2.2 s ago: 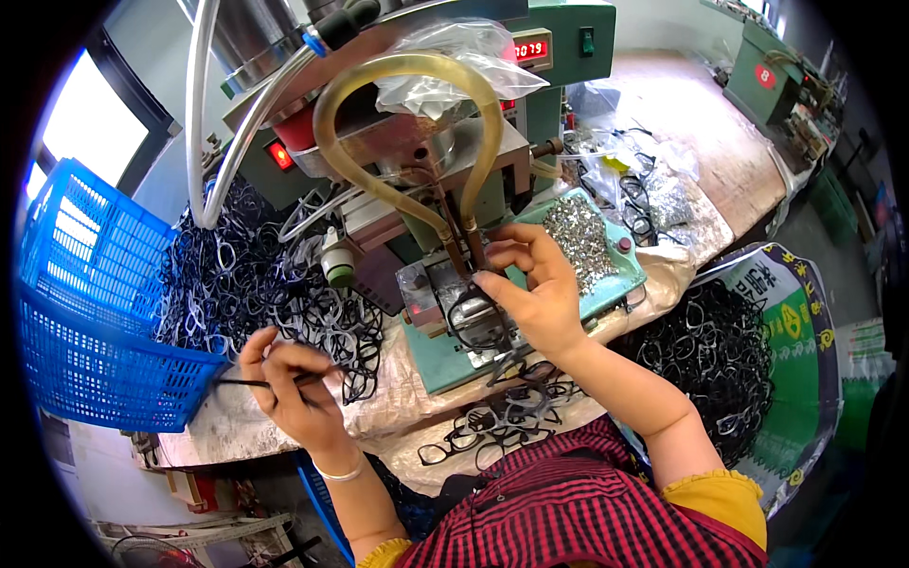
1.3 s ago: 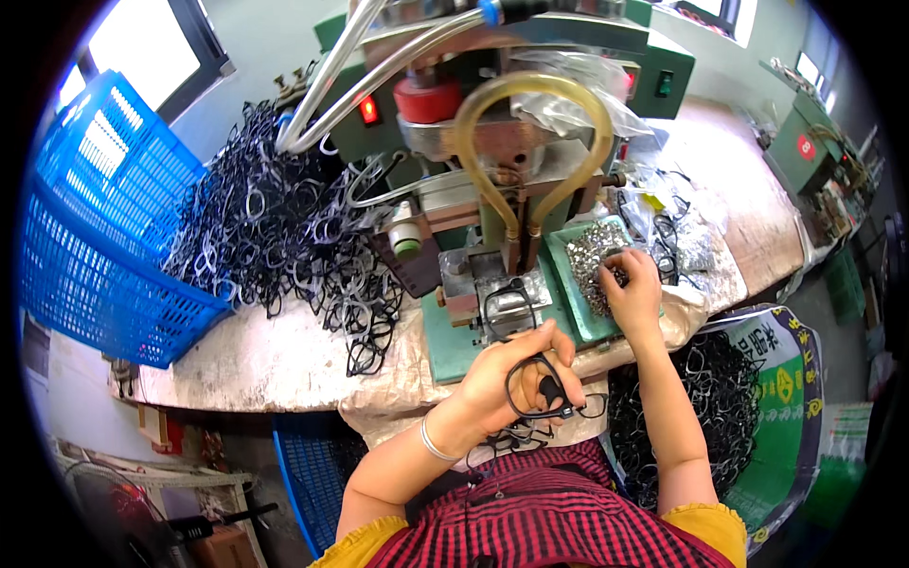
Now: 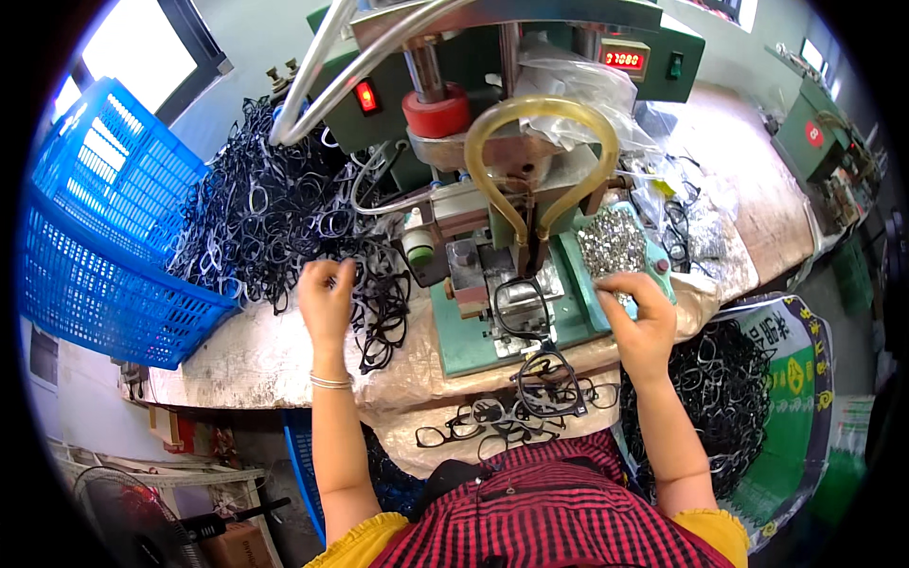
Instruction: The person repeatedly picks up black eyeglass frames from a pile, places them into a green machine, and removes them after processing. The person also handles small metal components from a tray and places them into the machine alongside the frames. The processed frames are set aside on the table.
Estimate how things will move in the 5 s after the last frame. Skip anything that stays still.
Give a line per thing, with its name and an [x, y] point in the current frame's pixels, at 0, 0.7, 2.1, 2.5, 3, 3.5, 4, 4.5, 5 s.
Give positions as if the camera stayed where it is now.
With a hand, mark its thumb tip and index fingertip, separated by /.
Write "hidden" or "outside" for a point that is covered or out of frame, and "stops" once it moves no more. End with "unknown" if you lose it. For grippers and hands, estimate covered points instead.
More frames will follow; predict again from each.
clear eyeglass frame: hidden [428, 270] [542, 356] [542, 356] [542, 356] [542, 356] hidden hidden hidden
black eyeglass frame: hidden hidden hidden hidden [357, 317] [328, 303] [546, 342] stops
left hand: [350, 265]/[343, 277] [412, 260]/[414, 267] [388, 343]/[389, 331] [346, 320]/[347, 311] [351, 307]/[350, 310] [391, 291]/[398, 271] [533, 364]/[556, 345] [322, 314]/[313, 294] [415, 261]/[400, 255]
right hand: [604, 299]/[605, 286] [536, 273]/[550, 226] [593, 267]/[593, 261] [660, 310]/[662, 300] [545, 262]/[558, 229] [539, 283]/[550, 233] [622, 266]/[624, 261] [610, 260]/[611, 250] [638, 298]/[639, 288]

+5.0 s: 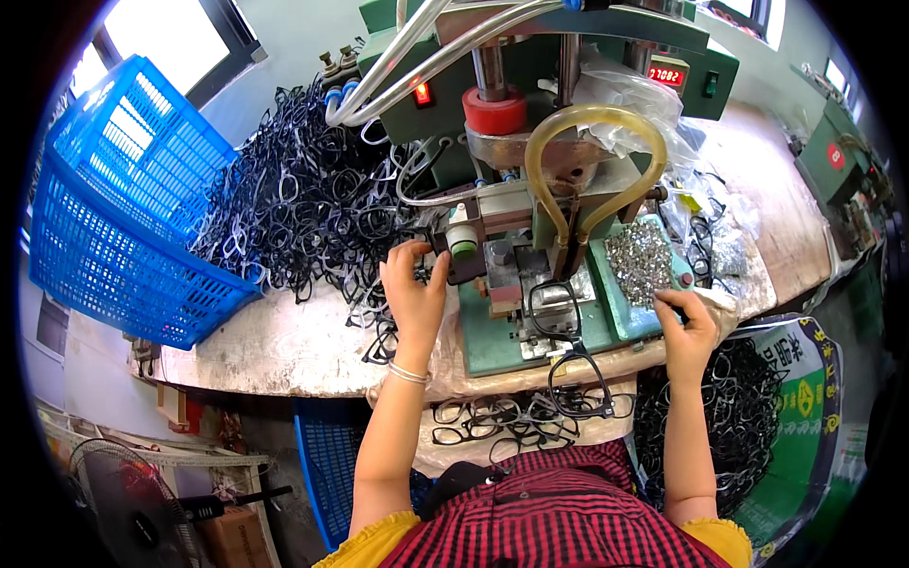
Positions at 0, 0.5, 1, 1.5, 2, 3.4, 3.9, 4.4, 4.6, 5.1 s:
clear eyeglass frame: hidden hidden [371, 336] [413, 252] [436, 252] [568, 349] stops
left hand: [443, 259]/[428, 252] [367, 318]/[366, 305] [370, 348]/[369, 332] [404, 278]/[414, 259] [405, 286]/[433, 246] [548, 365]/[571, 349] [445, 268]/[432, 263] [378, 308]/[378, 296] [412, 302]/[388, 300] [374, 266]/[378, 257]
right hand: [659, 307]/[660, 298] [576, 270]/[589, 238] [551, 279]/[574, 224] [637, 264]/[639, 259] [564, 273]/[571, 258] [655, 258]/[658, 256] [644, 270]/[645, 260] [664, 315]/[665, 306] [597, 263]/[598, 248] [562, 269]/[581, 224]

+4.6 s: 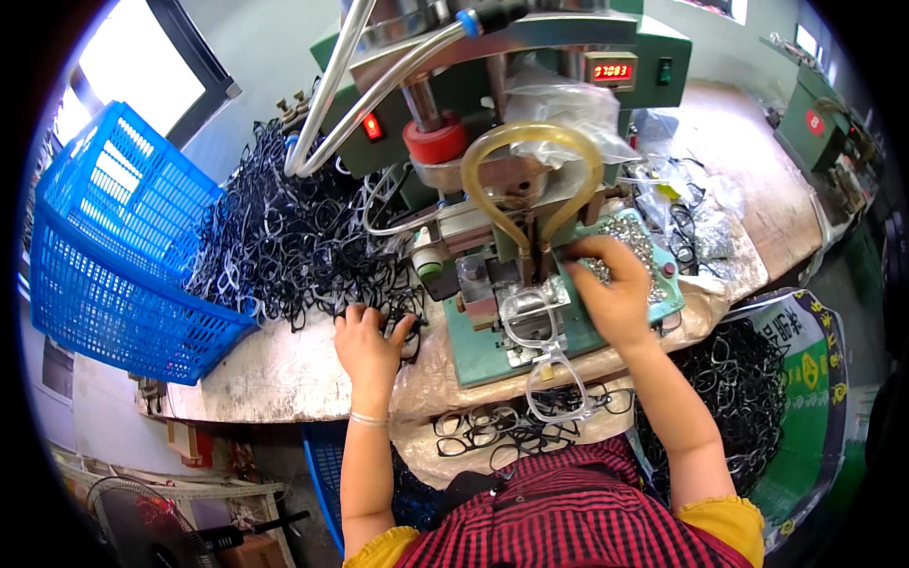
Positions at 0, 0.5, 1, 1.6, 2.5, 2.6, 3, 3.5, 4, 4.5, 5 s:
black eyeglass frame: hidden hidden [281, 225] [544, 352] [549, 353] [549, 353] [549, 353] [549, 353] hidden hidden hidden
black eyeglass frame: hidden hidden hidden hidden hidden hidden [337, 299] [381, 345] [547, 355] [534, 360] [549, 369]
left hand: [403, 321]/[380, 321] [363, 290]/[366, 281] [247, 205]/[276, 192] [558, 327]/[575, 346] [393, 322]/[395, 314] [390, 319]/[391, 314] [327, 300]/[331, 296] [412, 335]/[369, 313] [547, 333]/[566, 358] [559, 334]/[584, 354] [451, 307]/[445, 301]
right hand: [574, 267]/[574, 252] [537, 278]/[553, 231] [627, 293]/[632, 272] [633, 260]/[639, 258] [597, 262]/[596, 250] [618, 274]/[617, 262] [637, 292]/[632, 281] [542, 280]/[558, 231] [618, 274]/[625, 262] [631, 256]/[633, 247] [619, 265]/[621, 260]

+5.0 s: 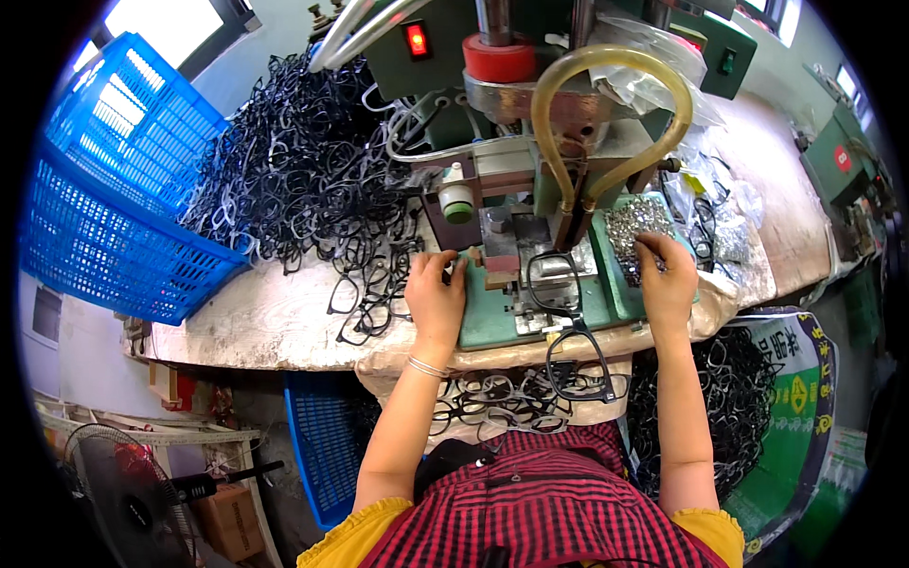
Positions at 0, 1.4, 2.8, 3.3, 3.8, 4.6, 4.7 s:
black eyeglass frame: hidden [360, 294] [570, 326] [570, 326] [570, 326] hidden hidden
black eyeglass frame: hidden hidden hidden hidden [365, 297] [457, 393] [460, 391]
left hand: [458, 264]/[453, 256] [372, 298]/[365, 289] [541, 341]/[553, 329] [402, 189]/[395, 173] [388, 309]/[377, 301] [502, 358]/[474, 366] [546, 378]/[512, 380]
right hand: [641, 246]/[643, 241] [567, 245]/[583, 200] [637, 230]/[636, 221] [638, 245]/[638, 233] [635, 276]/[636, 264] [605, 261]/[615, 225] [618, 256]/[626, 229]

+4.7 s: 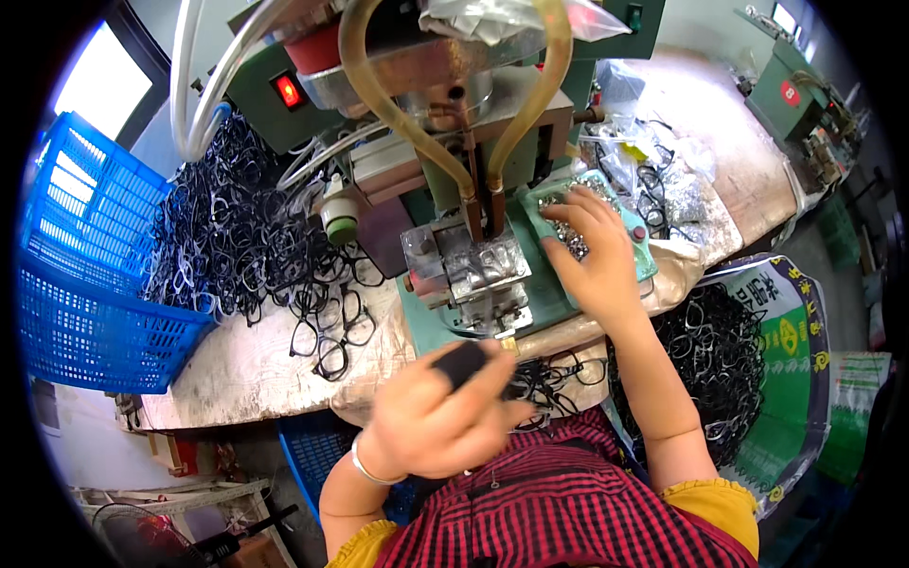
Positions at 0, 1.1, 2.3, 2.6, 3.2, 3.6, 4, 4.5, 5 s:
black eyeglass frame: [420, 413] [496, 335] [496, 335] hidden hidden hidden hidden hidden hidden
black eyeglass frame: hidden hidden [259, 293] [291, 307] [413, 341] [517, 336] [509, 334] stops
black eyeglass frame: hidden hidden hidden hidden hidden hidden hidden [297, 295] [282, 312]
left hand: [494, 389]/[460, 397] [340, 358]/[338, 347] [256, 260]/[256, 253] [224, 297]/[239, 285] [427, 317]/[438, 316] [513, 347]/[519, 331] [413, 397]/[408, 382] [313, 283]/[295, 298] [284, 300]/[283, 291]
right hand: [555, 246]/[558, 216] [576, 214]/[576, 206] [480, 253]/[492, 213] [484, 254]/[503, 211] [508, 263]/[512, 207] [589, 242]/[594, 231] [626, 228]/[620, 223] [593, 209]/[590, 196] [573, 248]/[568, 237]

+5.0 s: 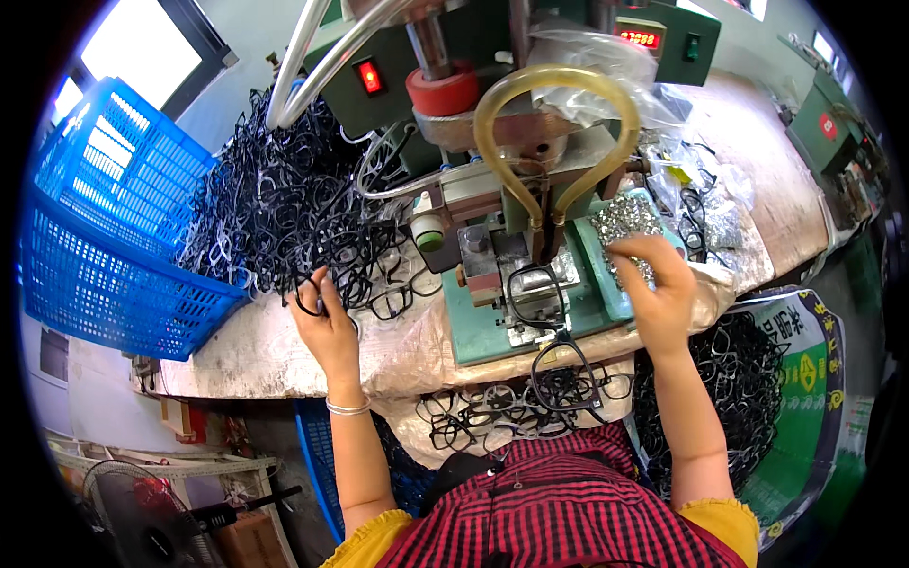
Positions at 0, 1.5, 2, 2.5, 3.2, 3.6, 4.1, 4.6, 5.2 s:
black eyeglass frame: [324, 295] [558, 337] [549, 340] [549, 340] [549, 340] hidden hidden hidden hidden
black eyeglass frame: hidden hidden hidden [368, 302] [363, 300] [491, 374] [559, 334] stops
left hand: [328, 284]/[327, 275] [556, 357]/[564, 335] [376, 305]/[378, 292] [373, 321]/[371, 315] [382, 299]/[382, 275] [517, 339]/[530, 328] [531, 359]/[561, 342] [390, 227]/[380, 204] [336, 246]/[328, 232]
right hand: [618, 263]/[615, 251] [629, 244]/[628, 237] [626, 231]/[626, 224] [684, 295]/[687, 285] [544, 256]/[563, 216] [591, 261]/[590, 235] [611, 249]/[611, 240] [633, 251]/[631, 241] [636, 287]/[637, 277]

